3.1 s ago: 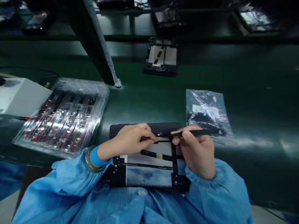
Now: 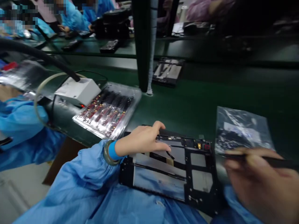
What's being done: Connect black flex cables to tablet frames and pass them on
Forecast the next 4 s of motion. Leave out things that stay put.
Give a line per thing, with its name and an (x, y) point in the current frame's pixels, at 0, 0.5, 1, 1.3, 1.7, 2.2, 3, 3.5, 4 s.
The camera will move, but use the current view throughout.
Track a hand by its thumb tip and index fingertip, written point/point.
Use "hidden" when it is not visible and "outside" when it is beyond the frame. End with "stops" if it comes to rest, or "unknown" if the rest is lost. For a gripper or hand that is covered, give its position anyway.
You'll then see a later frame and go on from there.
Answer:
black tablet frame with screen: (168, 171) (166, 164) (166, 163) (167, 161) (167, 162) (169, 162) (159, 137) (155, 126) (158, 122)
black foam pad: (166, 167) (166, 167) (166, 167) (166, 167) (166, 167) (166, 167) (166, 167) (181, 167) (186, 162)
black tweezers: (262, 161) (202, 141) (214, 143) (234, 145) (240, 147) (241, 164) (240, 178) (240, 183) (239, 184)
left hand: (172, 151)/(164, 129) (177, 149)/(174, 131) (176, 147)/(175, 134) (179, 147)/(175, 134) (174, 138)/(174, 135) (173, 137)/(173, 136) unknown
right hand: (244, 154)/(241, 156) (181, 137)/(182, 137) (190, 138)/(192, 139) (211, 136)/(214, 139) (216, 137)/(218, 139) (217, 153)/(212, 150) unknown

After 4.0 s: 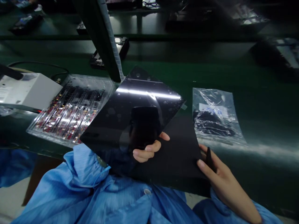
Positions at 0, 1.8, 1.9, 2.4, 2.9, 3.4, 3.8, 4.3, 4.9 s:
black tablet frame with screen: (133, 118) hidden hidden hidden (170, 145) (156, 151) (154, 152) stops
black foam pad: (167, 149) (166, 148) (167, 148) (168, 150) (170, 151) (150, 150) stops
black tweezers: (210, 161) (211, 164) (211, 163) (219, 164) (228, 165) (248, 153) (190, 127) (186, 126) (178, 129)

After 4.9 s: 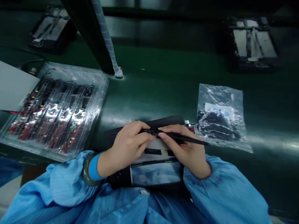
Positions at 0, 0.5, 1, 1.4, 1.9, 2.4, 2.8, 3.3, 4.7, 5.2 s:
black tweezers: (183, 138) (190, 133) (170, 133) (165, 132) (163, 134) (187, 142) (188, 147) (186, 141) (197, 130) (178, 121)
left hand: (149, 137)/(154, 138) (158, 148)/(160, 135) (155, 147)/(157, 148) (154, 145)/(156, 148) (153, 144)/(155, 141) (149, 140)/(151, 136) (148, 138)/(150, 136) (149, 139)/(149, 136) (156, 141)/(154, 124) (147, 147)/(155, 138)
right hand: (161, 134)/(161, 131) (177, 132)/(177, 134) (166, 128)/(167, 133) (162, 129)/(163, 133) (162, 130)/(161, 130) (173, 137)/(176, 135) (169, 139)/(175, 137) (171, 134)/(174, 133) (183, 124)/(185, 127) (159, 120)/(163, 121)

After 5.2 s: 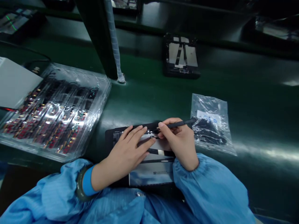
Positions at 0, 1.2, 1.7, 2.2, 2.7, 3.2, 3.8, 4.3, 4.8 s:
black tweezers: (176, 125) (217, 152) (222, 153) (241, 165) (211, 147) (179, 129) (180, 129) (179, 131) (180, 139)
left hand: (146, 149)/(154, 140) (152, 132)/(151, 129) (153, 132)/(152, 131) (150, 136)/(151, 125) (150, 141)/(154, 133) (145, 144)/(152, 135) stops
right hand: (159, 123)/(162, 125) (202, 142)/(201, 144) (206, 142)/(204, 145) (240, 156)/(219, 155) (190, 142)/(190, 137) (163, 129)/(164, 127) (164, 129)/(165, 128) (163, 130)/(163, 129) (163, 137)/(163, 135)

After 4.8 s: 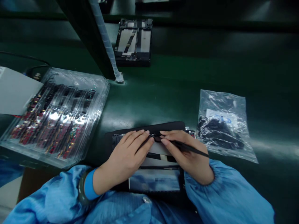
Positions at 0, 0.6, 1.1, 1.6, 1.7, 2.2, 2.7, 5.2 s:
black tablet frame with screen: (153, 162) (151, 163) (150, 163) (153, 166) (155, 167) (159, 171) (157, 170) hidden
black foam pad: (148, 159) (148, 159) (148, 159) (148, 159) (148, 159) (148, 159) (148, 159) (163, 169)
black tweezers: (183, 146) (181, 137) (181, 136) (198, 136) (203, 140) (264, 178) (220, 169) (202, 151)
left hand: (145, 149)/(153, 140) (145, 149)/(153, 140) (146, 150)/(154, 140) (150, 145)/(155, 134) (151, 143)/(155, 130) (152, 143)/(156, 129) (149, 135)/(145, 122) unknown
right hand: (164, 142)/(163, 140) (163, 136)/(164, 133) (163, 134)/(164, 133) (177, 130)/(180, 131) (182, 133)/(185, 134) (246, 160)/(235, 159) (204, 164)/(199, 161) (179, 147)/(183, 142)

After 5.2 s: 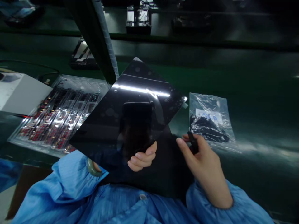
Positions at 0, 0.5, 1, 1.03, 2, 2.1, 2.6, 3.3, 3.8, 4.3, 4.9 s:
black tablet frame with screen: hidden (170, 164) (198, 95) (199, 93) (87, 55) stops
black foam pad: (161, 161) (174, 174) (195, 111) (196, 107) hidden hidden hidden hidden hidden hidden hidden
black tweezers: (193, 142) hidden hidden hidden (138, 146) (153, 142) (146, 143) (144, 145) (133, 152) (33, 202) (235, 170)
black flex cable with connectors: hidden hidden hidden hidden hidden (55, 118) (100, 129) (129, 135) (130, 132) (128, 133) (126, 135)
white adhesive backing strip: hidden hidden hidden hidden hidden hidden hidden (129, 125) (131, 137) outside hidden
right hand: (174, 140)/(177, 137) (212, 154)/(191, 149) unknown

